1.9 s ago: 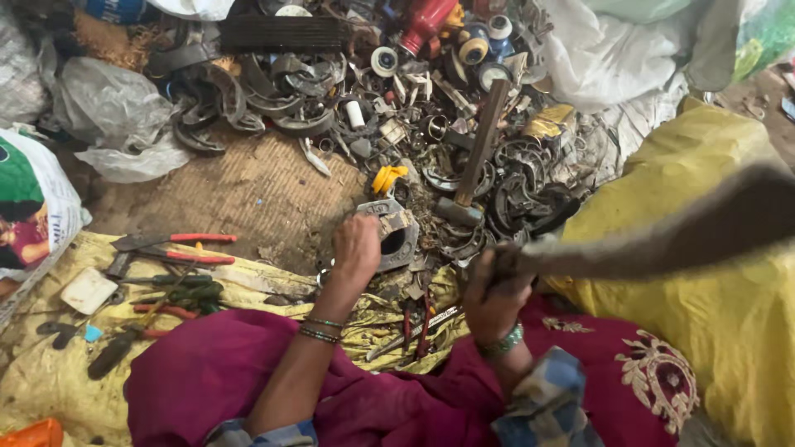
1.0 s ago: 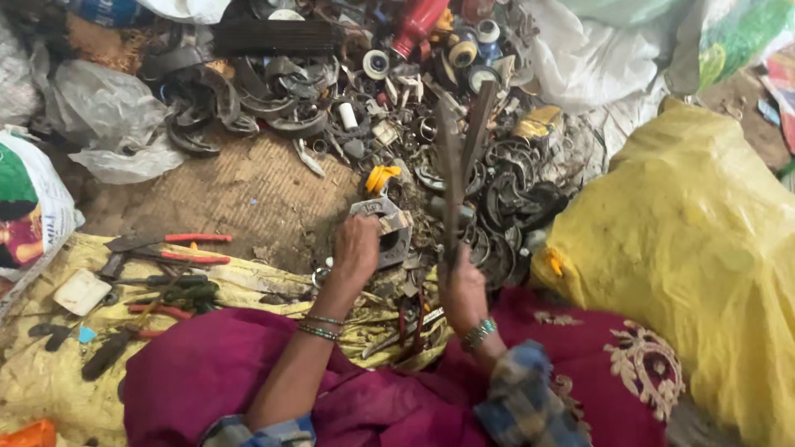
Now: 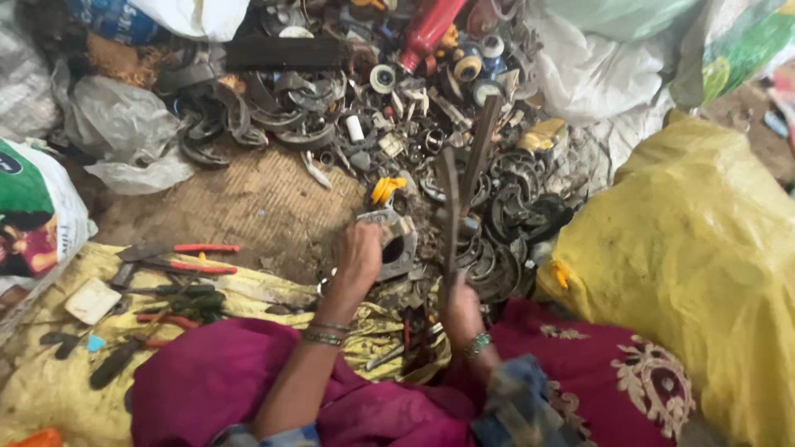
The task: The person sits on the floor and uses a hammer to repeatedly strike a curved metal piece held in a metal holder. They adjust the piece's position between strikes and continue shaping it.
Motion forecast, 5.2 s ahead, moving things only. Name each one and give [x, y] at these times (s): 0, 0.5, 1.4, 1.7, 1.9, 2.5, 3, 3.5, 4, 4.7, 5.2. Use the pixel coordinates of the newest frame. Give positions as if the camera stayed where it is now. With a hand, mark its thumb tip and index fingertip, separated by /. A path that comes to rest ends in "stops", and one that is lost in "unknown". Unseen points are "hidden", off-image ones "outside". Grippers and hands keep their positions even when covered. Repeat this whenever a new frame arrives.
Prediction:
large curved billhook knife: [451, 226] [425, 249] [565, 246] [438, 228] [529, 217] [548, 229] [532, 232] [494, 182] [463, 181] [533, 233] [566, 235]
left hand: [366, 231]/[369, 235] [380, 244]/[381, 250] [370, 246]/[371, 250] [377, 244]/[378, 249] [366, 236]/[368, 247] [374, 239]/[375, 243] [369, 236]/[370, 246] [369, 226]/[372, 234] [370, 233]/[371, 241] [368, 241]/[367, 253] [372, 240]/[374, 244]
right hand: [441, 283]/[457, 265] [437, 293]/[442, 276] [466, 280]/[476, 270] [436, 291]/[447, 277] [458, 272]/[467, 268] [458, 274]/[469, 266] [453, 265]/[462, 261] [460, 252]/[469, 244] [447, 263]/[459, 247] [454, 272]/[465, 262] [459, 267]/[472, 257]

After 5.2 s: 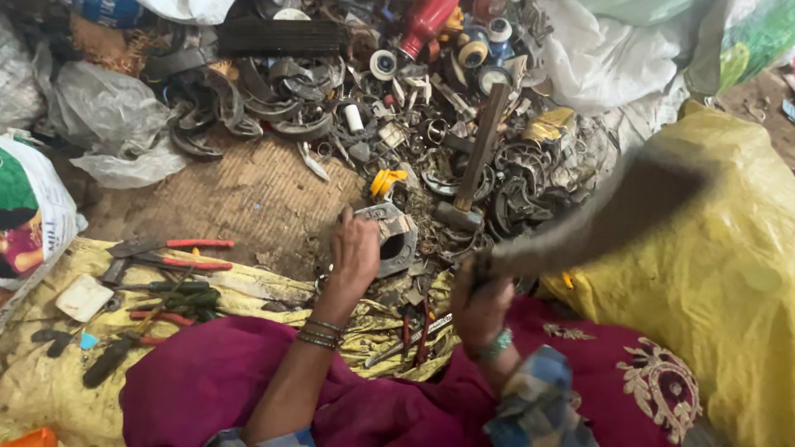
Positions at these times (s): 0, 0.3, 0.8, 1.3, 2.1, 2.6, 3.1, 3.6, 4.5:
large curved billhook knife: [584, 233] [448, 197] [432, 216] [443, 233] [428, 213] [451, 158] [452, 192] [425, 212] [626, 109]
curved metal brake shoe: [384, 227] [387, 228] [388, 231] [376, 222] [379, 218] [384, 193] [393, 195] [388, 197] [389, 206]
left hand: [364, 235]/[367, 239] [372, 232]/[374, 237] [372, 232]/[373, 238] [361, 234]/[363, 234] [364, 222]/[366, 221] [370, 195]/[371, 202] [377, 201]/[379, 208] [380, 204]/[382, 209] [379, 212]/[379, 220]
right hand: [462, 268]/[476, 256] [443, 268]/[454, 255] [433, 274]/[445, 256] [431, 273]/[447, 258] [427, 275]/[437, 257] [443, 234]/[448, 224] [437, 238]/[443, 233] [444, 256]/[447, 228] [506, 222]/[513, 212]

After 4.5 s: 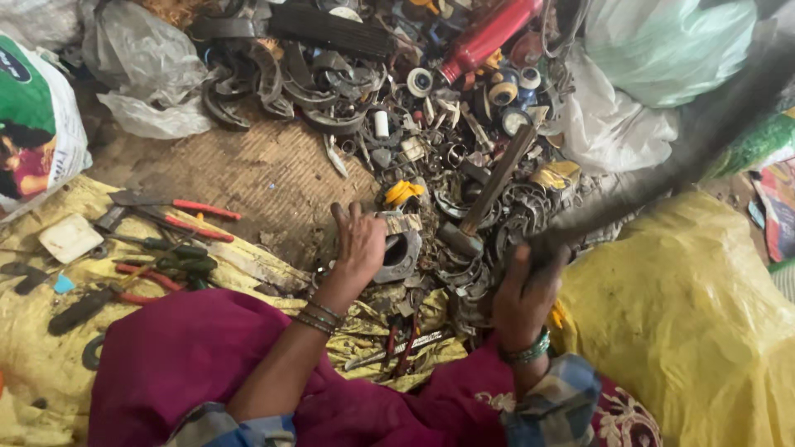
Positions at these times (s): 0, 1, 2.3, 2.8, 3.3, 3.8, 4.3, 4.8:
large curved billhook knife: [658, 180] [531, 180] [422, 272] [404, 286] [406, 280] [408, 279] [410, 275] [410, 269]
curved metal brake shoe: [390, 223] [387, 232] [381, 241] [374, 237] [378, 220] [359, 211] [359, 202] [368, 206]
left hand: [379, 227]/[377, 236] [373, 233]/[372, 241] [362, 247]/[376, 224] [387, 274]/[395, 239] [393, 246]/[374, 189] [361, 208]/[334, 195] [330, 198]/[336, 198] [356, 199]/[347, 195]
right hand: [513, 266]/[521, 257] [482, 270]/[489, 264] [412, 309]/[419, 308] [379, 319]/[382, 322] [380, 316]/[383, 323] [381, 310]/[392, 300] [384, 311]/[386, 313] [377, 300]/[388, 296]

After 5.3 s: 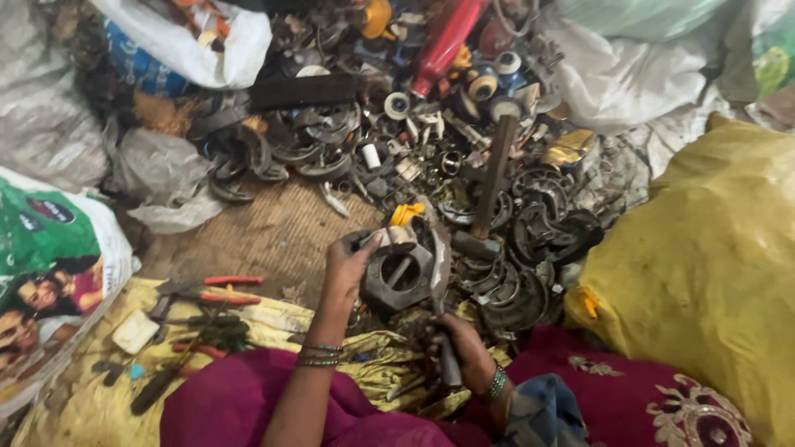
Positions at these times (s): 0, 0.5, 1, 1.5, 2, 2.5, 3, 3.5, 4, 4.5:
large curved billhook knife: [440, 279] [458, 232] [492, 215] [456, 232] [437, 226] [431, 233] [433, 246] [432, 255] [427, 253] [427, 264]
curved metal brake shoe: [378, 237] [386, 245] [388, 249] [387, 250] [391, 258] [392, 264] [397, 261] [399, 262] [393, 265] [390, 261]
left hand: [379, 238]/[378, 235] [386, 246]/[381, 242] [387, 248]/[379, 244] [386, 250]/[375, 248] [397, 259]/[384, 253] [405, 263]/[387, 255] [408, 264]/[392, 256] [408, 265]/[392, 259] [404, 265]/[390, 259] [396, 261]/[390, 258]
right hand: [435, 319]/[431, 332] [445, 323]/[450, 299] [474, 308]/[476, 294] [453, 314]/[457, 304] [440, 307]/[448, 291] [438, 302]/[448, 291] [435, 306]/[446, 296] [431, 308]/[448, 288] [431, 307]/[443, 285] [443, 320]/[451, 303]

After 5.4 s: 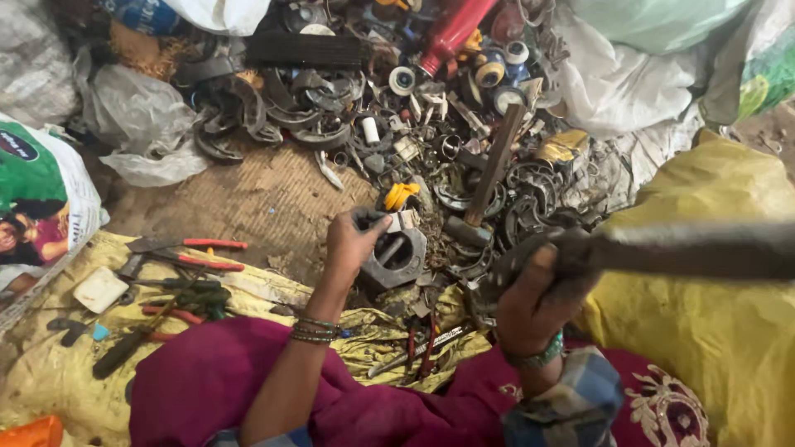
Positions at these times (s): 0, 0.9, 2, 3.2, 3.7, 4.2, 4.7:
large curved billhook knife: [677, 248] [433, 188] [429, 203] [435, 203] [429, 202] [416, 222] [463, 197]
right hand: [521, 260]/[525, 252] [437, 260]/[446, 249] [424, 268]/[437, 248] [430, 288]/[441, 275] [420, 271]/[433, 266] [420, 277]/[428, 268] [442, 265]/[449, 262]

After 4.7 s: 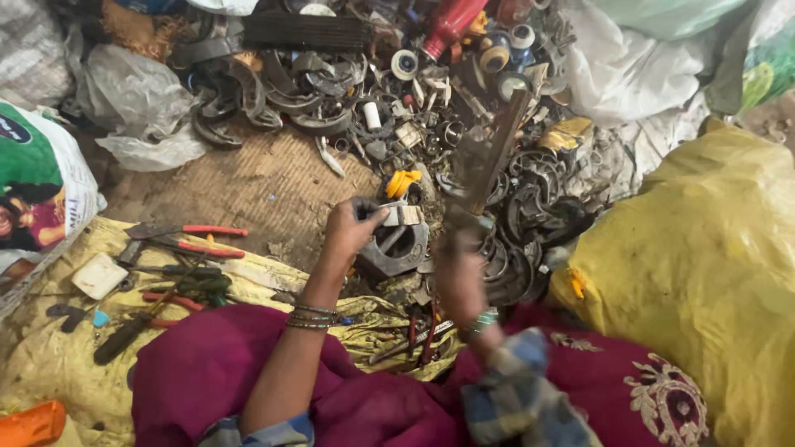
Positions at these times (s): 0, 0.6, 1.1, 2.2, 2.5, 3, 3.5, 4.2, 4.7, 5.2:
large curved billhook knife: [470, 174] [432, 218] [580, 237] [416, 238] [417, 234] [459, 226] [528, 249] [429, 236] [420, 225] [454, 220]
left hand: [389, 209]/[379, 208] [390, 213]/[380, 211] [389, 212]/[380, 210] [380, 199]/[370, 200] stops
right hand: [447, 244]/[454, 241] [429, 248]/[438, 236] [466, 244]/[473, 237] [420, 309]/[427, 302] [418, 303]/[426, 294] [443, 295]/[450, 279] [451, 283]/[455, 277] [427, 293]/[433, 285] [434, 289]/[440, 263] [460, 286]/[462, 280]

